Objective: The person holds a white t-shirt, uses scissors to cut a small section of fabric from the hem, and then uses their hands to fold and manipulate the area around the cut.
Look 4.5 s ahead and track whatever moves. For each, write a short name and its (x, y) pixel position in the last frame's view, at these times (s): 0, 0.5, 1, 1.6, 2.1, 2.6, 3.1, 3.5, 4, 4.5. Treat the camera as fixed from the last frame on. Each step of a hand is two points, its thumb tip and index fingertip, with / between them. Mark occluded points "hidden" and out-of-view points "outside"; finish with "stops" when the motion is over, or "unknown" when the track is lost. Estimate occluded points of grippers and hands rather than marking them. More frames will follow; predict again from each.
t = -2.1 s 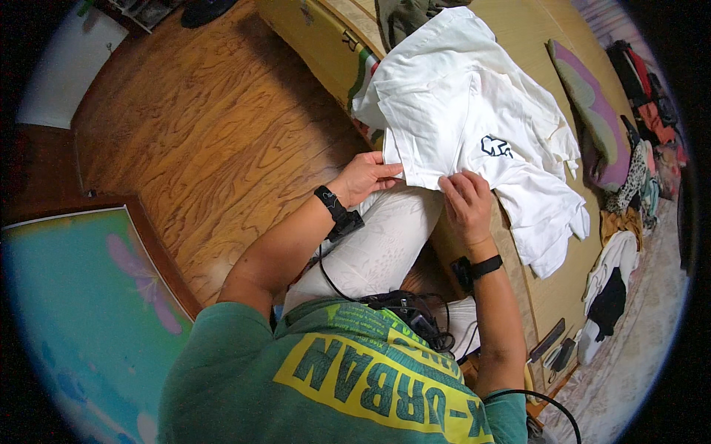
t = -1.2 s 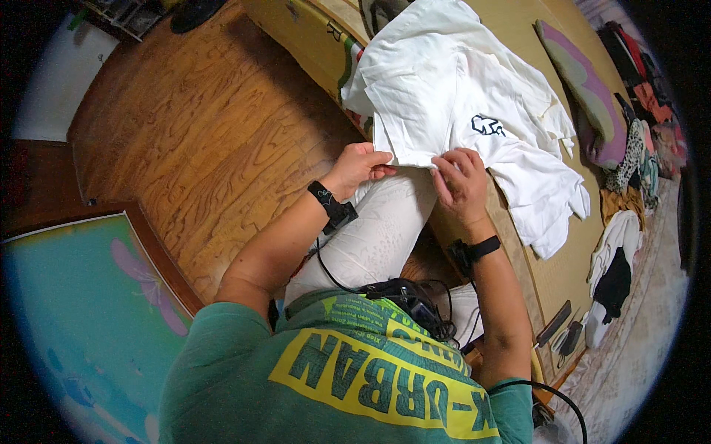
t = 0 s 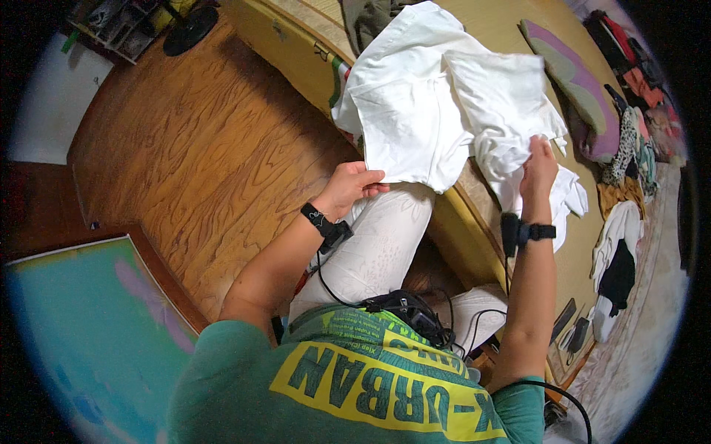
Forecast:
plain white t-shirt: (411, 94) (449, 91) (429, 93) (424, 98) (417, 100) (415, 100) (417, 99) (417, 99) (417, 99) hidden
white t-shirt with black logo: (517, 139) (525, 174) stops
white-handled scissors: (568, 336) (568, 336) (576, 324) (527, 296) (410, 231) (407, 215) stops
left hand: (383, 172)/(386, 176) (363, 163)/(365, 164) (346, 164)/(352, 162) (379, 174)/(379, 179) (382, 175)/(384, 185) (384, 176)/(386, 183) (386, 174)/(391, 176) stops
right hand: (535, 138)/(531, 137) (517, 269)/(519, 266) (561, 333)/(562, 328) (520, 300)/(525, 286) (405, 237)/(404, 249) (399, 222)/(397, 228) (405, 221)/(404, 230) (402, 220)/(405, 231) (402, 221)/(406, 233) (400, 216)/(406, 231)

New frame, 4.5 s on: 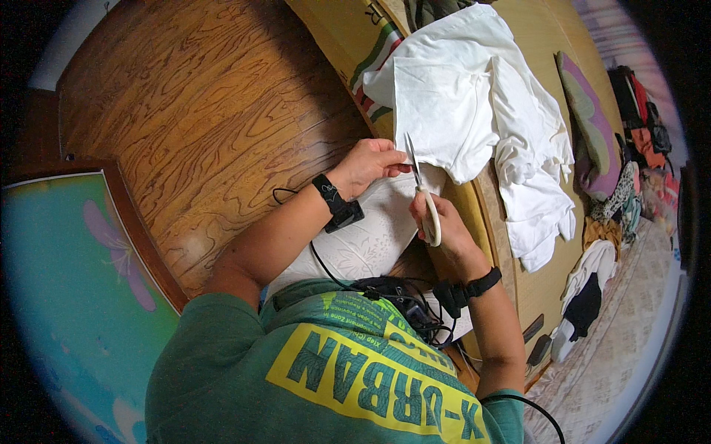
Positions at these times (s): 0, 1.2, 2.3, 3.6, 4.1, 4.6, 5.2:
plain white t-shirt: hidden (462, 88) (463, 86) (474, 77) stops
white-handled scissors: (422, 192) (414, 159) (405, 132) (460, 200) (522, 318) (523, 373) (491, 389)
small white fabric scrap: hidden hidden hidden (403, 215) (451, 284) (474, 320) hidden
right hand: (414, 196)/(413, 214) (412, 164)/(409, 186) (408, 139)/(407, 165) (423, 224)/(421, 207) (458, 294)/(466, 286) (466, 330)/(474, 330) (470, 372)/(470, 374)

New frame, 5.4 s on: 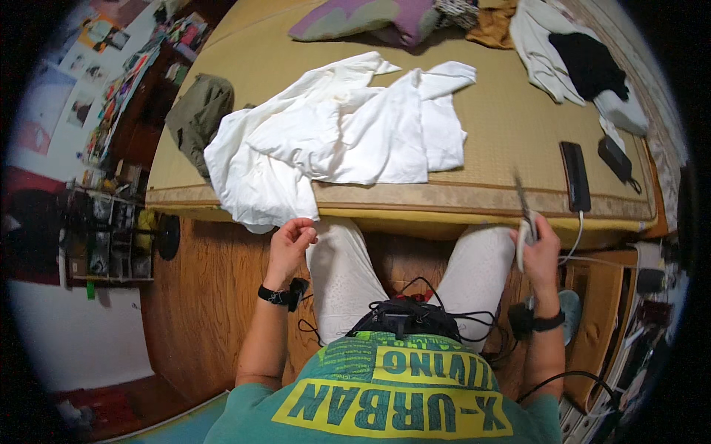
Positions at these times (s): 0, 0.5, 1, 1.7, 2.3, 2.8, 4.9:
plain white t-shirt: (267, 144) (270, 159) (302, 136) (260, 147) (217, 20) (266, 59) (228, 150)
white t-shirt with black logo: (383, 133) (383, 135) (504, 94) (485, 92) stops
white-handled scissors: (526, 216) (427, 117) (615, 64) (427, 109) (453, 124) (349, 177) hidden
left hand: (306, 231)/(306, 224) (238, 200)/(233, 196) (250, 184)/(247, 190) (195, 159)/(208, 155) unknown
right hand: (502, 224)/(515, 214) (440, 120)/(446, 115) (584, 67)/(596, 71) (434, 127)/(452, 119) (419, 156)/(419, 141) (335, 192)/(337, 159) (592, 140)/(588, 118)

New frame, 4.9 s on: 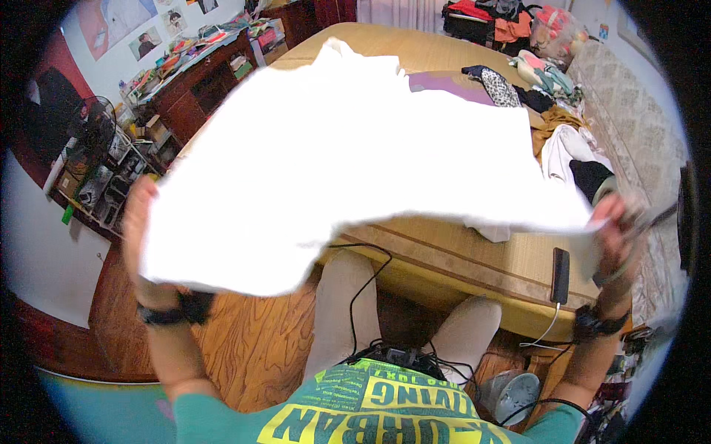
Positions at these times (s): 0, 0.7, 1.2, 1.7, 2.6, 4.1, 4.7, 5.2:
plain white t-shirt: (344, 161) (420, 200) (427, 200) (419, 212) (405, 212) (378, 219) (376, 224) (393, 230)
white-handled scissors: (633, 222) (551, 183) (543, 240) (539, 225) stops
left hand: (164, 220)/(176, 213) (338, 138)/(338, 134) (330, 203)/(326, 204) (292, 220)/(293, 215) (301, 184)/(301, 187) (344, 259)/(333, 236) (333, 241)/(322, 223) (354, 236)/(349, 212)
right hand: (586, 236)/(586, 223) (544, 195)/(551, 196) (529, 237)/(532, 241) (505, 268)/(508, 263) (504, 176)/(505, 176) (396, 196)/(391, 190) (389, 186)/(380, 179) (425, 218)/(415, 211)

